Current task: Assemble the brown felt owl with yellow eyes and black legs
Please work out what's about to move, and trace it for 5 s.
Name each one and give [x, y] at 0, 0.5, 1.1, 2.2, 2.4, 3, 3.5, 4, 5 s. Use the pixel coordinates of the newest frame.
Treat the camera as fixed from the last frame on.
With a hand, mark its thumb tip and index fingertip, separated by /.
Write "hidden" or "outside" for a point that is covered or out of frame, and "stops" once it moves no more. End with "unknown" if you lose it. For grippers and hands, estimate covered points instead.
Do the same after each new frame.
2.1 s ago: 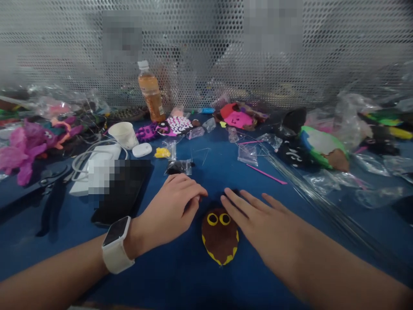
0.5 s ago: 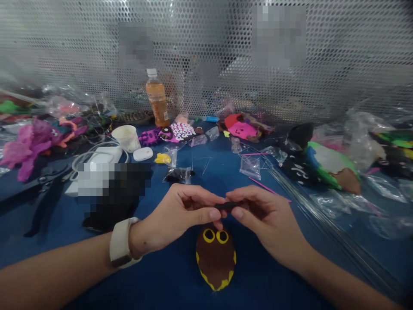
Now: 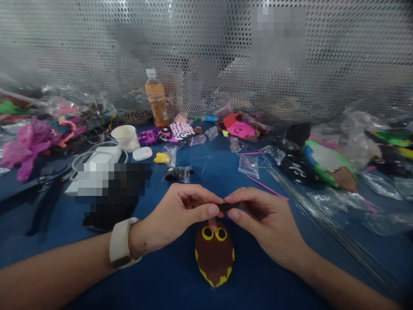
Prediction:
brown owl body with yellow eyes: [215, 254] [215, 254] [215, 254] [215, 254] [215, 254] [215, 254] [215, 254] [215, 252] [215, 221]
thick black clay strip: [225, 207] [221, 203] [221, 204] [222, 208] [221, 207] [226, 212] [217, 252] [227, 247] [217, 228]
left hand: [221, 211]/[225, 206] [220, 207]/[221, 202] [219, 202]/[224, 204] [222, 215]/[223, 209] [221, 213]/[223, 208] [224, 218]/[225, 213] [213, 266]/[213, 239] [212, 289]/[232, 209] [213, 231]/[213, 227]
right hand: [225, 211]/[225, 203] [225, 207]/[222, 201] [224, 207]/[220, 201] [223, 211]/[218, 202] [224, 212]/[219, 206] [225, 215]/[221, 207] [228, 253]/[222, 251] [234, 248]/[230, 245] [228, 230]/[225, 231]

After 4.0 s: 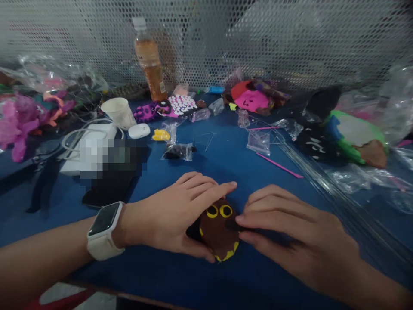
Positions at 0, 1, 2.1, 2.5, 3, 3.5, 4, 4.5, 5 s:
brown owl body with yellow eyes: [219, 230] [220, 200] stops
thick black clay strip: [233, 226] [223, 206] [221, 208] [220, 198] [219, 197] [220, 197] [223, 201] [226, 198] [227, 198]
left hand: [216, 263]/[240, 187] [218, 210]/[218, 206] [214, 208]/[216, 202] [208, 199]/[213, 196] [205, 197]/[212, 197] [206, 197]/[213, 199] [215, 218]/[223, 213] [218, 229]/[228, 206] [219, 231]/[228, 206]
right hand: [242, 227]/[237, 224] [235, 209]/[231, 210] [231, 207]/[226, 206] [233, 199]/[228, 197] [231, 197]/[225, 196] [232, 198]/[225, 196] [233, 197]/[224, 196] [237, 197]/[229, 196] [236, 197]/[228, 196]

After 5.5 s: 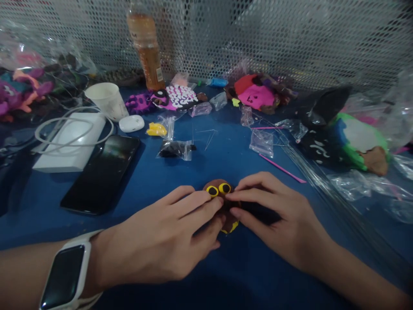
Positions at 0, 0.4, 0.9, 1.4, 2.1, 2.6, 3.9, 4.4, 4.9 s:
brown owl body with yellow eyes: [222, 207] [222, 208] [224, 207] [227, 212] [228, 215] stops
thick black clay strip: [225, 206] [222, 207] [227, 206] [231, 222] stops
small plastic bag of black clay: [176, 150] [176, 150] [176, 150] [176, 150] [195, 158] [250, 187] [185, 146] stops
left hand: [218, 242]/[226, 221] [220, 243]/[219, 222] [214, 237]/[212, 220] [203, 209]/[212, 191] [190, 167]/[198, 150] [224, 190]/[274, 164] [230, 189]/[229, 176] [248, 217]/[245, 211] [215, 180]/[211, 178]
right hand: [237, 205]/[227, 198] [233, 205]/[223, 202] [235, 230]/[231, 184] [232, 232]/[234, 171] [255, 195]/[248, 178] [253, 184]/[245, 169] [239, 187]/[233, 176] [254, 223]/[236, 227] [267, 152]/[261, 151]

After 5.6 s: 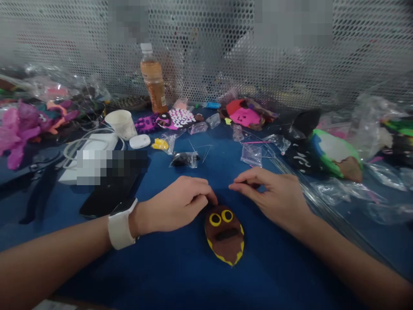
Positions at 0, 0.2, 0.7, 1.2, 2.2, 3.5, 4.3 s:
brown owl body with yellow eyes: [225, 234] [221, 234] [218, 243] stops
small black clay piece: [214, 203] hidden hidden hidden hidden hidden [224, 202]
left hand: [204, 195]/[216, 209] [211, 204]/[227, 210] [205, 194]/[209, 205] [201, 192]/[209, 202] [204, 196]/[210, 204] [206, 200]/[211, 212] [216, 200]/[221, 198]
right hand: [232, 183]/[234, 185] [230, 185]/[230, 190] [230, 192]/[230, 193] [240, 199]/[226, 194] [237, 205]/[225, 205] [237, 212]/[224, 210] [231, 208]/[226, 206]

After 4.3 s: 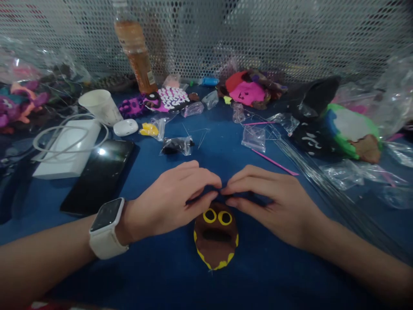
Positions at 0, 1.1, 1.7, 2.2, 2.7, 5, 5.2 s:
left hand: [212, 191]/[217, 189] [199, 170]/[197, 177] [225, 211]/[239, 203] [230, 217]/[238, 192] [192, 172]/[215, 162] [210, 182]/[218, 178] [206, 179]/[221, 170]
right hand: [230, 199]/[224, 197] [282, 138]/[279, 151] [230, 204]/[224, 201] [234, 212]/[230, 217] [257, 162]/[252, 172] unknown

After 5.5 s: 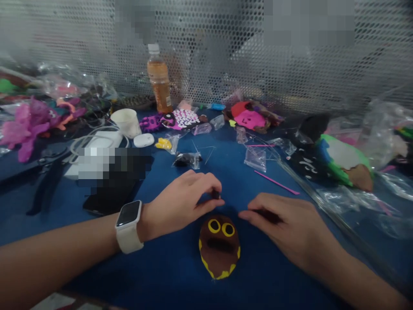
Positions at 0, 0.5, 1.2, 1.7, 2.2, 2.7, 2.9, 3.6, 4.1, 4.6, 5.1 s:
small black clay piece: [228, 211] [231, 211] [235, 203] [238, 197] [253, 196] [243, 191] [237, 195] [257, 189] [274, 185] [265, 218] hidden
left hand: [222, 200]/[217, 194] [227, 208]/[225, 203] [234, 221]/[221, 223] [225, 200]/[228, 191] [224, 202]/[228, 200] [224, 195]/[237, 175] [233, 203]/[246, 179] [231, 211]/[243, 198] [219, 191]/[223, 197] [223, 204]/[215, 204] [217, 197]/[225, 189]
right hand: [239, 208]/[249, 218] [236, 212]/[231, 209] [230, 216]/[229, 225] [249, 193]/[237, 189] [259, 191]/[252, 197] [255, 187]/[235, 185] [242, 197]/[232, 190] [241, 206]/[234, 207] [270, 190]/[271, 188] [259, 203]/[268, 223] [242, 214]/[236, 213]

